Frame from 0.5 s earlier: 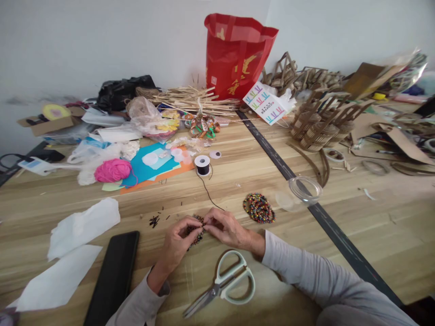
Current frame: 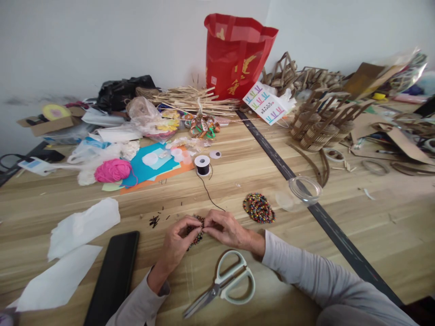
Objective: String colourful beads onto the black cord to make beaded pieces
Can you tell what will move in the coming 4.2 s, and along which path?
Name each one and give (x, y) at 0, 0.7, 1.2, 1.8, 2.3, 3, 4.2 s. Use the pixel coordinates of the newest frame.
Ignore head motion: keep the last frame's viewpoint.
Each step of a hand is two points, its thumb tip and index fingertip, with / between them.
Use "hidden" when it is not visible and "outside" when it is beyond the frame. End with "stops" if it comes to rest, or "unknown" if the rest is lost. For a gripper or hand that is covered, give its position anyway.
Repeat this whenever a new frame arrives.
right hand: (203, 230)/(206, 230) (203, 231)/(206, 230) (204, 229)/(207, 229) (204, 230)/(206, 230) (203, 234)/(207, 232) (210, 230)/(208, 228) (204, 242)/(206, 236)

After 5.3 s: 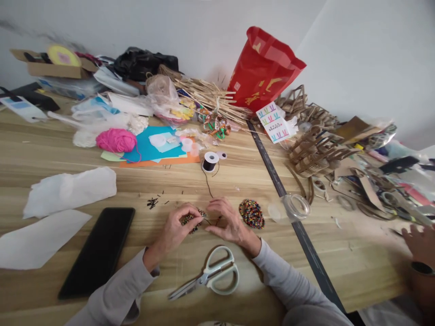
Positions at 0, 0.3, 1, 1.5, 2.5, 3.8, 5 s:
left hand: (201, 217)/(199, 221) (200, 216)/(199, 220) (203, 215)/(203, 217) (202, 212)/(202, 217) (194, 203)/(200, 203) (200, 197)/(200, 200) (191, 206)/(190, 210)
right hand: (205, 231)/(207, 212) (204, 222)/(201, 220) (207, 217)/(205, 219) (213, 208)/(211, 211) (211, 211)/(208, 213) (213, 209)/(211, 211) (209, 208)/(208, 212)

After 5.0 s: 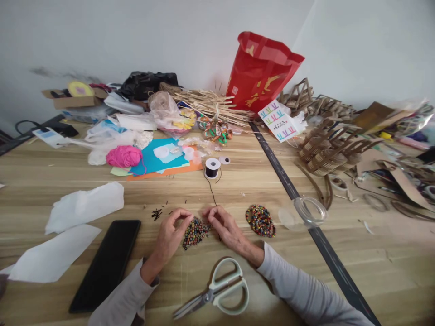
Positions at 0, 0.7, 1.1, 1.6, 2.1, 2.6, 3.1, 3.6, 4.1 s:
left hand: (192, 216)/(192, 219) (201, 226)/(203, 226) (201, 228)/(202, 227) (202, 228)/(202, 229) stops
right hand: (210, 217)/(210, 221) (209, 227)/(207, 230) stops

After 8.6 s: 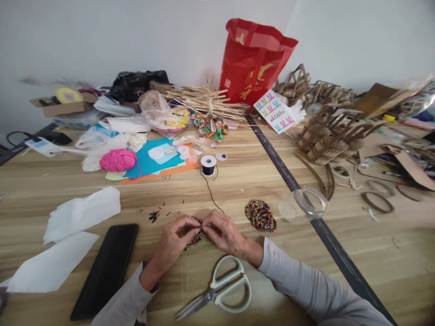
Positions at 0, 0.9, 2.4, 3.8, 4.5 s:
right hand: (205, 228)/(203, 232) (205, 228)/(205, 232) (202, 234)/(202, 235) (203, 229)/(202, 232) (212, 219)/(215, 229)

